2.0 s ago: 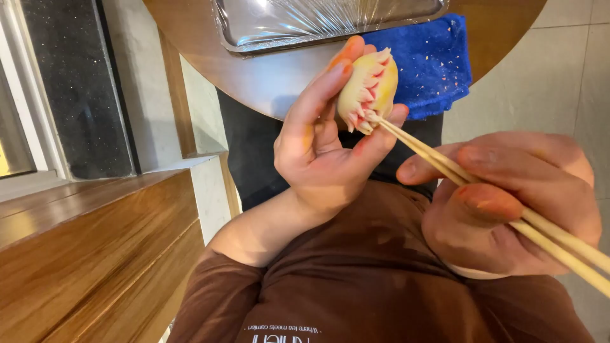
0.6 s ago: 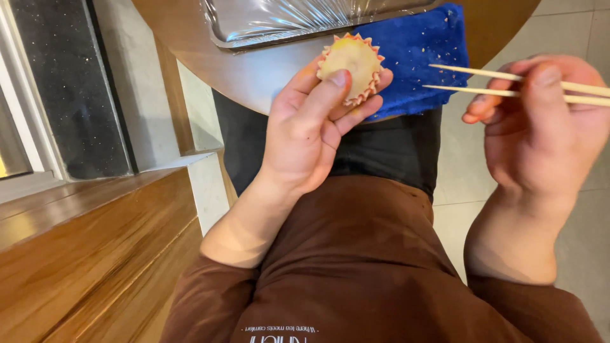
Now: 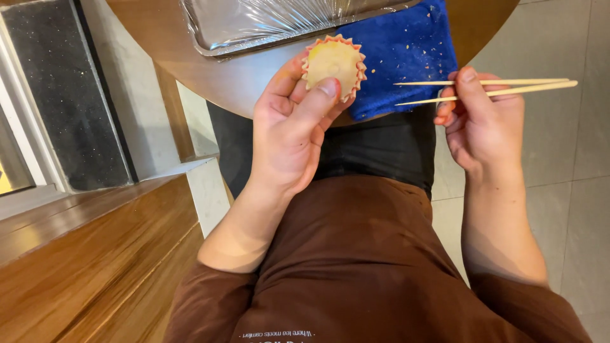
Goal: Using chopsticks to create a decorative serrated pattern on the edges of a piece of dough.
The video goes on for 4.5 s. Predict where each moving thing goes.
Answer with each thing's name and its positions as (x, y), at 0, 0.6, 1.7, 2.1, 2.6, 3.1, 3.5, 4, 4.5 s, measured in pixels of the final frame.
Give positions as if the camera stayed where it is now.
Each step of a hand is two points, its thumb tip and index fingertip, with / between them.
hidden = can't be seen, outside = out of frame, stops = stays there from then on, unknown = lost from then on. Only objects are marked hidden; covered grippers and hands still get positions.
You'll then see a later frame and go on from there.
yellow dough with pink serrated edge: (334, 68) (331, 67) (345, 74) (356, 90) (356, 89) (352, 79) (346, 77) (347, 79) (352, 76)
pair of wooden chopsticks: (488, 89) (497, 88) (499, 84) (527, 84) (508, 80) (499, 82) (490, 89) (498, 91) (543, 100)
left hand: (331, 85)/(321, 51) (334, 87)/(316, 53) (335, 81)/(336, 55) (361, 118)/(336, 60) (360, 115)/(342, 62) (356, 104)/(338, 58) (347, 98)/(330, 55) (350, 100)/(333, 57) (351, 100)/(342, 58)
right hand: (463, 69)/(452, 78) (475, 63)/(468, 87) (476, 61)/(464, 84) (510, 60)/(493, 78) (501, 59)/(486, 65) (489, 65)/(476, 70) (475, 71)/(467, 77) (475, 75)/(470, 76) (546, 84)/(535, 83)

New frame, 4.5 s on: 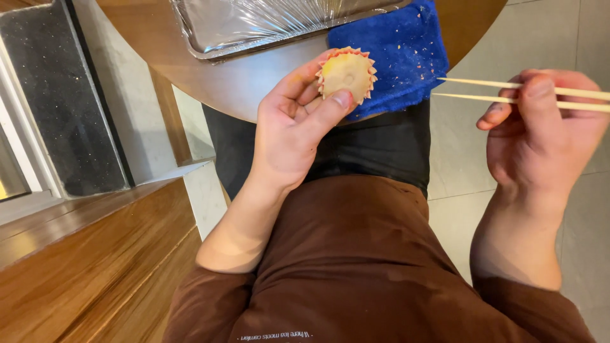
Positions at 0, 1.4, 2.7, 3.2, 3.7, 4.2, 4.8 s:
yellow dough with pink serrated edge: (346, 75) (365, 96) (364, 101) (364, 103) (364, 106) (366, 108) (342, 95)
pair of wooden chopsticks: (534, 95) (477, 212) (478, 209) (478, 208) (484, 209) (482, 210) (480, 178)
left hand: (345, 98)/(336, 58) (383, 117)/(344, 70) (387, 120)/(342, 76) (389, 123)/(343, 78) (388, 127)/(341, 80) (387, 128)/(343, 82) (368, 113)/(319, 68)
right hand: (536, 80)/(526, 79) (476, 224)/(500, 191) (483, 220)/(504, 197) (478, 216)/(496, 190) (492, 207)/(516, 193) (490, 223)/(501, 194) (444, 163)/(448, 155)

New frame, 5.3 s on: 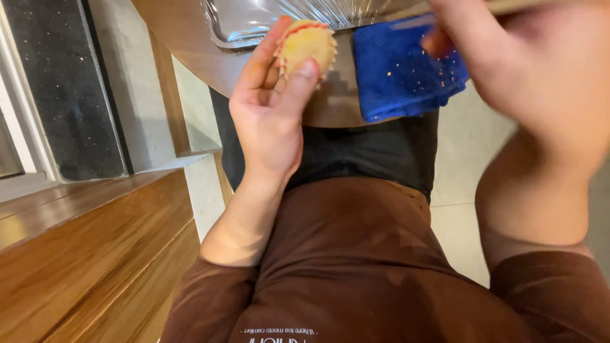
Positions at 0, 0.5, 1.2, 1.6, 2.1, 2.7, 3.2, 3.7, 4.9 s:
yellow dough with pink serrated edge: (306, 50) (310, 52) (423, 33) (406, 47) (317, 49) (337, 48) (355, 34) (354, 36) (352, 43)
pair of wooden chopsticks: (481, 11) outside outside outside outside outside (526, 110) (495, 144) (485, 160)
left hand: (313, 68)/(288, 27) (308, 66)/(302, 31) (422, 75)/outside (399, 87)/outside (312, 57)/(308, 30) (341, 70)/(321, 27) (383, 67)/(325, 15) (385, 66)/(326, 19) (383, 71)/(324, 27)

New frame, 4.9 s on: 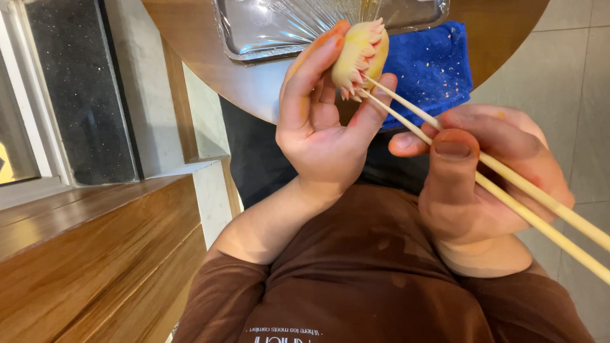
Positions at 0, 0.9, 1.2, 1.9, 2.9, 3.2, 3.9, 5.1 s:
yellow dough with pink serrated edge: (360, 59) (366, 67) (366, 69) (366, 74) (369, 77) (371, 78) (372, 72) (381, 80)
pair of wooden chopsticks: (488, 171) (492, 175) (493, 178) (488, 182) (486, 191) (488, 187) (485, 196) (500, 165)
left hand: (390, 85)/(334, 44) (396, 99)/(335, 60) (397, 104)/(336, 62) (396, 107)/(333, 65) (397, 111)/(336, 69) (399, 110)/(338, 67) (400, 107)/(342, 60) (405, 115)/(353, 61)
right hand: (454, 130)/(451, 119) (468, 137)/(468, 130) (472, 139)/(461, 141) (460, 144)/(451, 150) (461, 157)/(445, 159) (478, 142)/(452, 151) (476, 163)/(447, 138) (567, 168)/(515, 147)

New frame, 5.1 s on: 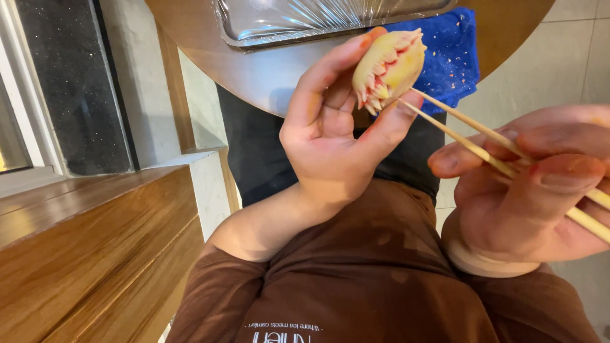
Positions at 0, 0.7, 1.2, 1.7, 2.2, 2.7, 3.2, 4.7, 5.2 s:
yellow dough with pink serrated edge: (389, 70) (371, 72) (375, 72) (374, 69) (366, 71) (369, 73) stops
pair of wooden chopsticks: (515, 162) (552, 106) (512, 108) (515, 104) (528, 133) (440, 152) (496, 123) (471, 145) (466, 165)
left hand: (413, 108)/(360, 48) (374, 94)/(349, 42) (376, 84)/(368, 47) (373, 82)/(367, 46) (365, 85)/(357, 45) (368, 86)/(361, 49) (370, 88)/(362, 49) stops
right hand: (591, 167)/(529, 143) outside/(579, 92) (506, 86)/(494, 88) (503, 83)/(494, 83) (515, 103)/(508, 106) (423, 140)/(432, 134) (503, 110)/(493, 106) (451, 133)/(458, 130) (446, 155)/(452, 150)

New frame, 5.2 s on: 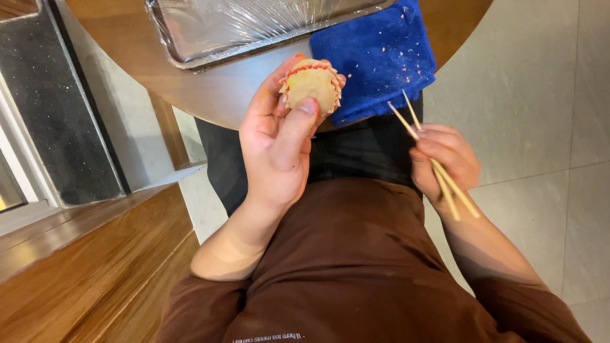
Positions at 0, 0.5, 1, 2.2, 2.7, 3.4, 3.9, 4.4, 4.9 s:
yellow dough with pink serrated edge: (312, 87) (313, 88) (312, 87) (317, 86) (336, 96) (339, 102) (341, 106) (344, 110) (348, 114)
pair of wooden chopsticks: (433, 159) (459, 111) (476, 115) (522, 100) (476, 118) (460, 210) (456, 213) (455, 214) (461, 213)
left hand: (310, 102)/(299, 61) (313, 103)/(302, 61) (311, 102)/(301, 61) (316, 100)/(306, 64) (352, 121)/(317, 66) (361, 119)/(320, 68) (359, 120)/(321, 72) (359, 126)/(325, 76) (365, 129)/(329, 80)
right hand: (412, 151)/(416, 145) (453, 91)/(442, 92) (468, 93)/(458, 95) (512, 77)/(504, 86) (484, 111)/(477, 97) (457, 220)/(461, 177) (446, 216)/(454, 177) (436, 206)/(443, 175) (458, 220)/(463, 183)

